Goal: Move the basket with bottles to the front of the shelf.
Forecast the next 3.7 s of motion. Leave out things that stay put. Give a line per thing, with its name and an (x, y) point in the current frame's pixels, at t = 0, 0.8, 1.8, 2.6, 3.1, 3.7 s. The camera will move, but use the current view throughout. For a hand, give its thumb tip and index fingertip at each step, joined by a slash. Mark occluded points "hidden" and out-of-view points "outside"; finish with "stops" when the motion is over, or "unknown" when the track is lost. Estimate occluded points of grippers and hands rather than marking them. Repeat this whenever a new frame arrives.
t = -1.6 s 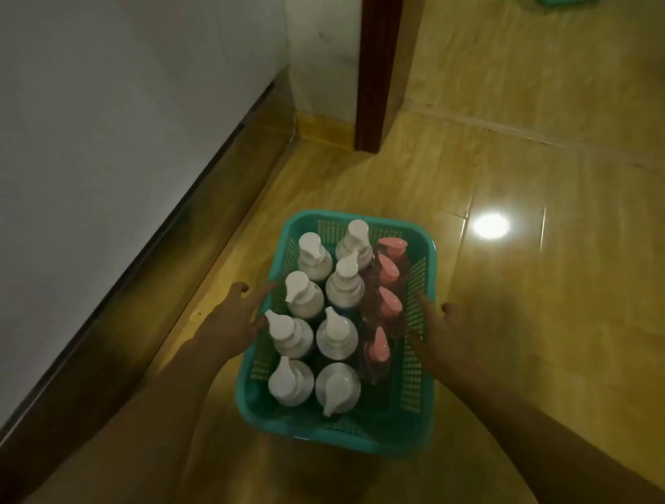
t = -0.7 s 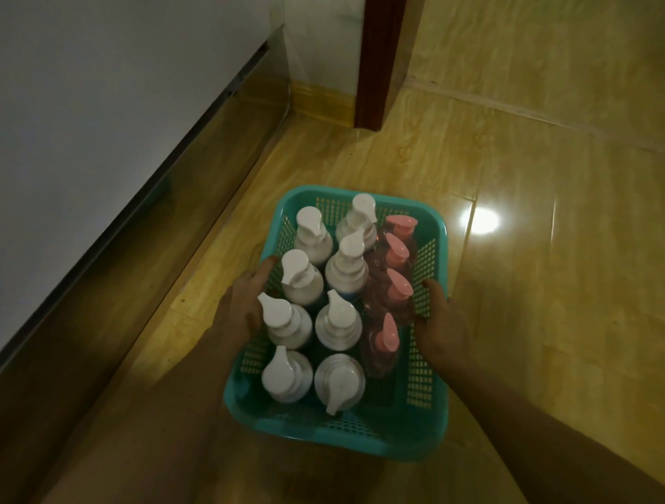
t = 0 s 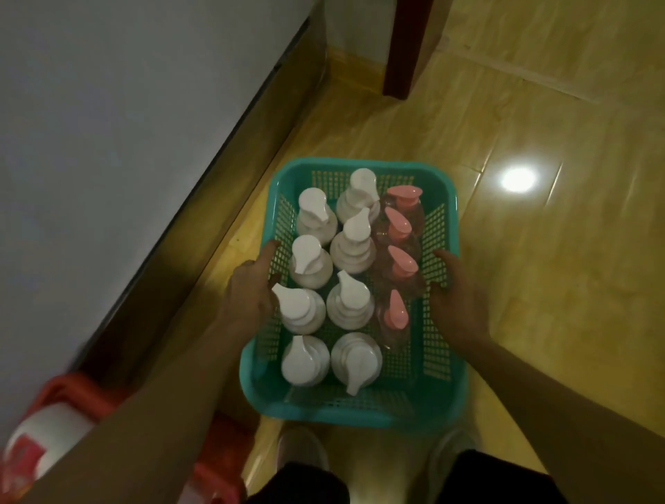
teal plastic basket: (356, 296) (614, 404) hidden hidden hidden hidden
pink pump bottle: (399, 270) outside hidden hidden hidden hidden
pink pump bottle: (393, 320) outside hidden hidden hidden hidden
pink pump bottle: (404, 205) outside hidden hidden hidden hidden
pink pump bottle: (395, 233) outside hidden hidden hidden hidden
white pump bottle with blue label: (350, 302) (589, 422) hidden hidden hidden hidden
white pump bottle with blue label: (356, 361) outside hidden hidden hidden hidden
left hand: (273, 286)/(274, 238) (329, 289)/(373, 125) unknown
right hand: (433, 277)/(433, 249) outside unknown

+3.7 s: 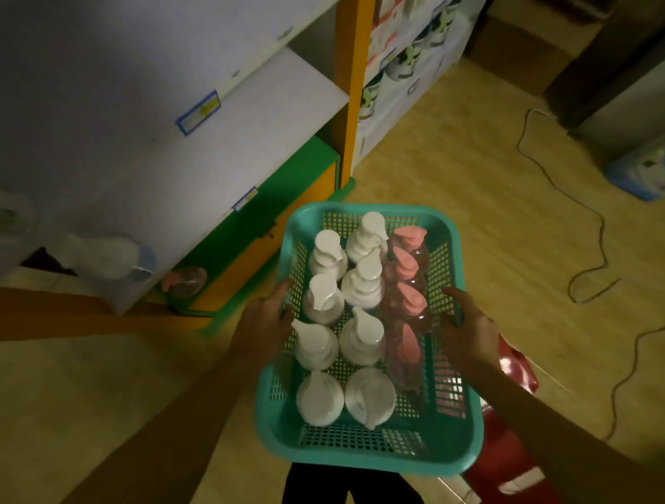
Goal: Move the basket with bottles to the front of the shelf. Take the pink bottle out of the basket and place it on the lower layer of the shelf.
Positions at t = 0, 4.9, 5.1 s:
teal plastic basket: (371, 339) (337, 292) (337, 292)
pink pump bottle: (407, 306) (361, 265) (370, 266)
pink pump bottle: (406, 354) (362, 279) (353, 277)
white pump bottle with blue label: (363, 338) (342, 300) (342, 300)
white pump bottle with blue label: (370, 396) (357, 311) (357, 311)
left hand: (288, 305)/(291, 274) (358, 273)/(356, 269) (343, 267)/(338, 267)
right hand: (448, 317)/(443, 288) (349, 251)/(343, 249) (345, 234)/(337, 228)

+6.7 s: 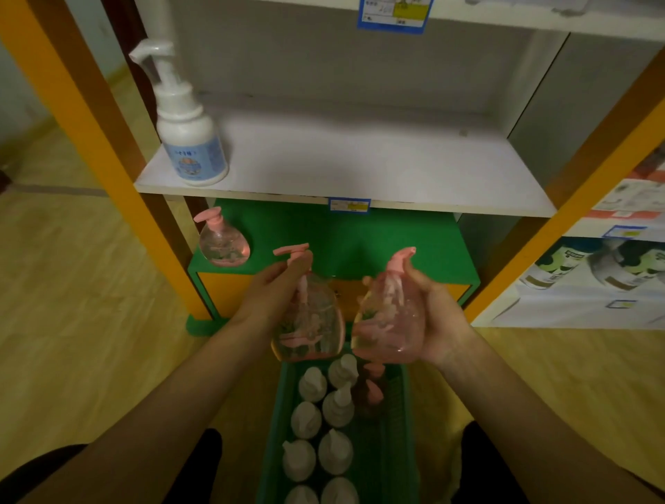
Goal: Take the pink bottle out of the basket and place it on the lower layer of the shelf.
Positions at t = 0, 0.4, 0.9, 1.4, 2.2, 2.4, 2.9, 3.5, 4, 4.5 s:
pink pump bottle: (390, 314) (371, 321) (317, 304) (275, 248) (276, 242) stops
pink pump bottle: (306, 314) (292, 314) (236, 315) (213, 304) (230, 295) (264, 301) (319, 307) (341, 258) (329, 252) (325, 245)
left hand: (307, 253)/(312, 266) (290, 252)/(295, 272) (229, 255)/(236, 278) (195, 246)/(205, 260) (224, 237)/(225, 245) (269, 242)/(273, 248) (335, 258)/(337, 262) (295, 267)/(294, 267) (293, 258)/(291, 258) (284, 268)/(284, 270)
right hand: (401, 256)/(369, 279) (363, 278)/(372, 285) (299, 268)/(314, 269) (265, 238)/(274, 224) (283, 258)/(310, 239) (272, 289)/(271, 281) (320, 318)/(320, 290) (336, 260)/(347, 247) (331, 265)/(339, 244) (331, 262)/(351, 234)

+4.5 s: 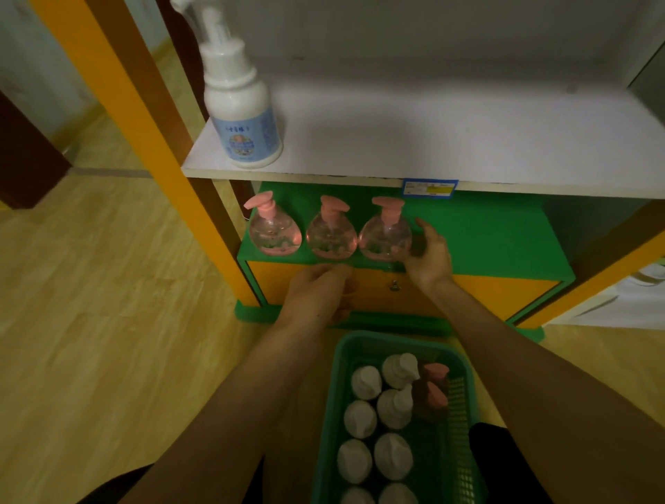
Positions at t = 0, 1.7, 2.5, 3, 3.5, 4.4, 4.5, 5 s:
pink pump bottle: (434, 375) (434, 377) (488, 355) (515, 321) (491, 296) (451, 246) (447, 245) (443, 239)
pink pump bottle: (432, 400) hidden (473, 416) (429, 372) (405, 323) (403, 340) stops
left hand: (349, 266)/(350, 268) (426, 409)/(430, 398) (477, 406)/(471, 385) (431, 302)/(424, 292) (393, 243)/(420, 273) (405, 259)/(405, 288) (408, 256)/(408, 281) (402, 250)/(407, 276)
right hand: (394, 253)/(417, 220) (440, 377)/(431, 368) (497, 333)/(494, 319) (555, 255)/(521, 260) (509, 229)/(477, 261) (462, 226)/(463, 214) (457, 225)/(460, 213) (447, 228)/(477, 213)

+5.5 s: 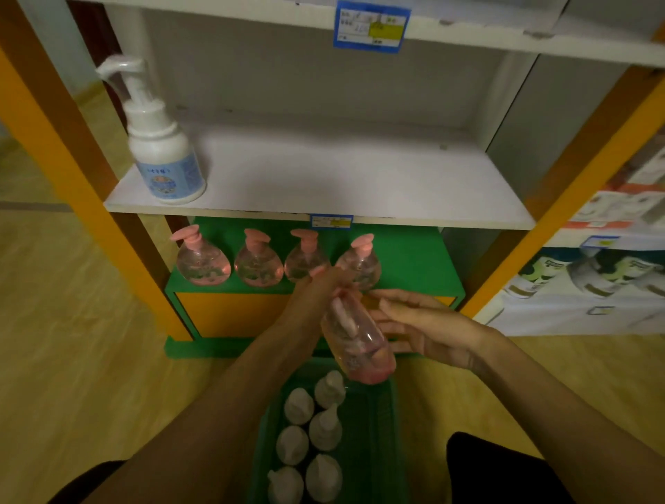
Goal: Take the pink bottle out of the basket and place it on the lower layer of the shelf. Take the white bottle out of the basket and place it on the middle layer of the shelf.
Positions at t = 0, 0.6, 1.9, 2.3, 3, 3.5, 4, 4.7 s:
pink pump bottle: (355, 333) (409, 340) (411, 266) (408, 262) stops
white pump bottle with blue label: (323, 477) (323, 477) (323, 477) (323, 477) (323, 477) (323, 477) (333, 470) (404, 333)
white pump bottle with blue label: outside outside outside outside outside outside outside (373, 411)
left hand: (354, 277)/(355, 284) (388, 275)/(373, 275) (343, 293)/(346, 299) (347, 299)/(351, 303) (332, 460)/(324, 453) outside outside (342, 354)/(346, 332)
right hand: (375, 307)/(363, 297) (380, 354)/(374, 318) (428, 270)/(428, 260) (409, 279)/(434, 252) (356, 448)/(356, 439) (320, 487)/(330, 456) (332, 467)/(342, 450) (436, 281)/(413, 272)

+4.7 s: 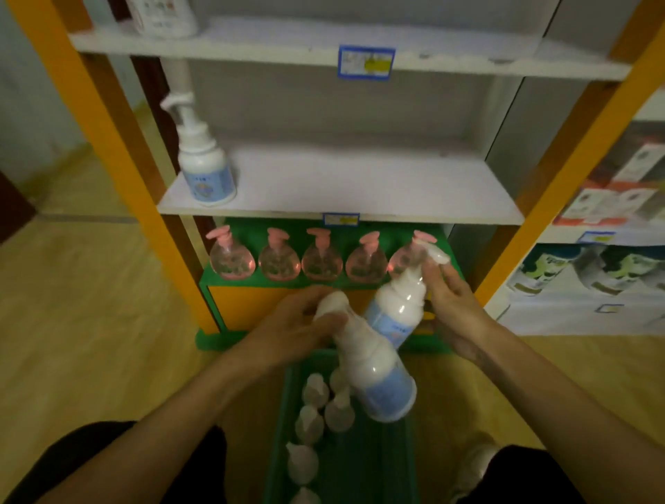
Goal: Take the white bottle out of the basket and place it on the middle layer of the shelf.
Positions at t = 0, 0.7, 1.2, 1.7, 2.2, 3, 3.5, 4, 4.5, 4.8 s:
white pump bottle with blue label: (399, 304) (405, 287) (400, 283) (394, 277) (346, 234) (267, 160) stops
white pump bottle with blue label: (372, 364) (327, 318) (324, 314) (322, 310) (281, 280) (234, 256) (247, 257) (284, 260) (352, 224) (362, 213)
left hand: (345, 313)/(349, 299) (318, 253)/(331, 269) unknown
right hand: (423, 259)/(407, 255) (430, 227)/(405, 253) unknown

